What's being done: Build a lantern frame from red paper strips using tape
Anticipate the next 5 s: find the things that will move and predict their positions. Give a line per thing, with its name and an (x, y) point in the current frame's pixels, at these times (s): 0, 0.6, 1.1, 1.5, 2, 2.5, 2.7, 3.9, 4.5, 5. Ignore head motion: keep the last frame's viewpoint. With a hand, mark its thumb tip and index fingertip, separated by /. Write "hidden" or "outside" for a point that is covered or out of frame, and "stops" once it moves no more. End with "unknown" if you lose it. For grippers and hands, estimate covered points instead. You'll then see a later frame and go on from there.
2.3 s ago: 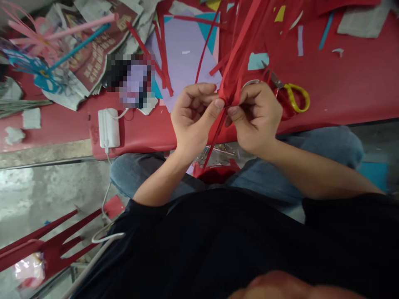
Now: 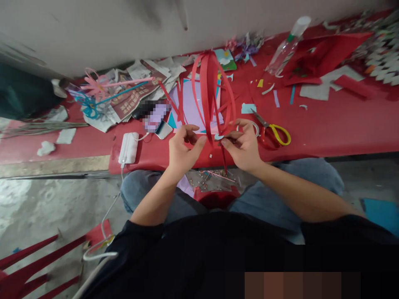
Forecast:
red paper strip lantern frame: (212, 96) (215, 98) (209, 111) (202, 116) (203, 117) stops
white tape roll: (249, 130) (249, 130) (249, 130) (249, 130) (245, 130) (263, 114) (265, 106) (227, 137) stops
left hand: (203, 137)/(199, 129) (215, 143)/(212, 140) (213, 138)/(212, 137) (207, 140)/(204, 133) (200, 138)/(193, 128) (207, 143)/(207, 138) (214, 148)/(215, 146) (227, 163)/(229, 143) (223, 159)/(219, 144) (222, 158)/(225, 140)
right hand: (220, 141)/(231, 127) (218, 139)/(232, 131) (216, 138)/(226, 131) (218, 136)/(224, 132) (246, 140)/(247, 136) (267, 119)/(267, 118) (270, 111)/(269, 111) (225, 150)/(228, 151) (223, 150)/(226, 149) (225, 146)/(226, 146)

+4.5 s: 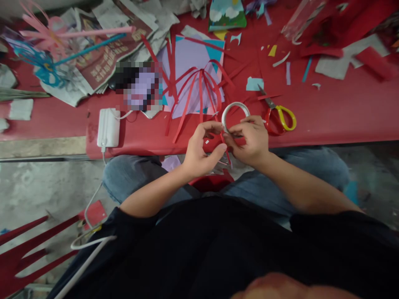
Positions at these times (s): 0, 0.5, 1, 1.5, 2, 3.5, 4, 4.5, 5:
white tape roll: (236, 120) (240, 115) (231, 125) (236, 115) (235, 116) (242, 108) (245, 115) stops
small piece of white tape: hidden hidden hidden hidden hidden (202, 116) (221, 127) (238, 137) (237, 135)
left hand: (224, 146)/(221, 126) (223, 144)/(228, 122) (220, 139)/(222, 134) (222, 146)/(223, 121) (221, 136)/(220, 136) (202, 117)/(205, 123) (213, 141)/(219, 125) (225, 159)/(234, 136) (223, 159)/(231, 132)
right hand: (224, 135)/(227, 134) (227, 130)/(228, 130) (225, 137)/(226, 134) (228, 131)/(227, 128) (225, 136)/(224, 133) (231, 127)/(234, 126) (241, 127)/(244, 124) (235, 140)/(245, 148) (228, 138)/(244, 147)

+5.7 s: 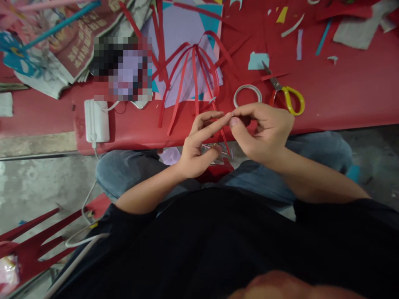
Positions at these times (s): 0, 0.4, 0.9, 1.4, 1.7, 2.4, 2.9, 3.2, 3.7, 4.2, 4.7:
small piece of white tape: (232, 115) (231, 114) (231, 114) (230, 113) hidden hidden hidden hidden hidden (241, 133) (225, 108)
left hand: (222, 153)/(229, 116) (221, 150)/(228, 116) (218, 150)/(226, 114) (217, 149)/(226, 115) (219, 154)/(227, 121) (209, 143)/(226, 119) (213, 143)/(227, 120) (214, 144)/(226, 120) (219, 161)/(229, 117) (222, 160)/(235, 132) (200, 132)/(226, 108)
right hand: (230, 119)/(228, 122) (231, 116)/(228, 122) (231, 114)/(228, 120) (227, 116)/(229, 121) (221, 125)/(230, 127) (231, 121)/(227, 122) (230, 117)/(229, 123) (234, 118)/(225, 125) (219, 129)/(230, 118) (221, 138)/(226, 132) (222, 122)/(232, 112)

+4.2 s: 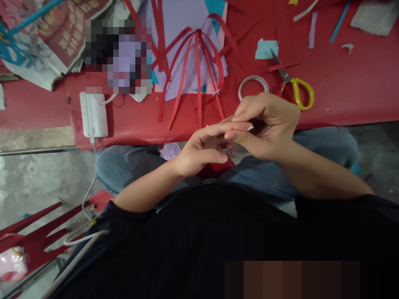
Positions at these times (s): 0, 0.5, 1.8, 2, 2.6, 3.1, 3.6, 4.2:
small piece of white tape: (249, 128) (233, 100) hidden hidden hidden hidden (233, 110) (234, 107)
left hand: (228, 157)/(242, 128) (206, 126)/(233, 101) (201, 131)/(233, 116) (201, 131)/(234, 114) (194, 127)/(233, 110) (195, 128)/(235, 112) (198, 133)/(233, 110) (219, 152)/(236, 109)
right hand: (227, 134)/(232, 127) (228, 116)/(240, 105) (228, 116)/(229, 123) (229, 114)/(226, 121) (232, 118)/(237, 129) (226, 124)/(235, 126) (223, 129)/(239, 123) (228, 113)/(233, 118)

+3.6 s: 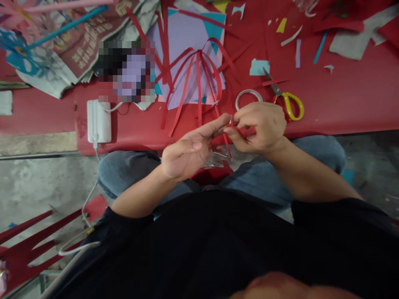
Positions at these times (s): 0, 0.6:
left hand: (201, 139)/(231, 119) (219, 156)/(234, 119)
right hand: (222, 136)/(237, 131) (227, 122)/(231, 126)

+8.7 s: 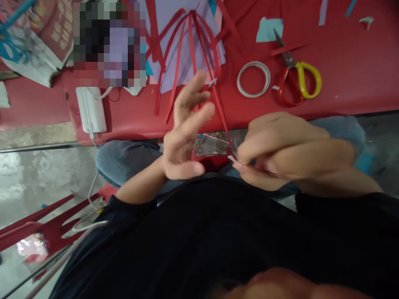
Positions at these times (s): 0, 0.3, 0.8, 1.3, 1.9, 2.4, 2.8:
small piece of white tape: (232, 159) (226, 135) (218, 103) (217, 105) (219, 106) (223, 107) (224, 110)
left hand: (197, 157)/(207, 112) (145, 107)/(198, 83) (170, 119)/(217, 100) (169, 119)/(217, 102) (171, 115)/(220, 103) (188, 133)/(224, 107) (201, 143)/(221, 110)
right hand: (227, 169)/(248, 170) (217, 148)/(210, 155) (223, 113)/(218, 105) (227, 108)/(222, 116) (225, 110)/(222, 113) (223, 109)/(228, 116) (219, 109)/(231, 115)

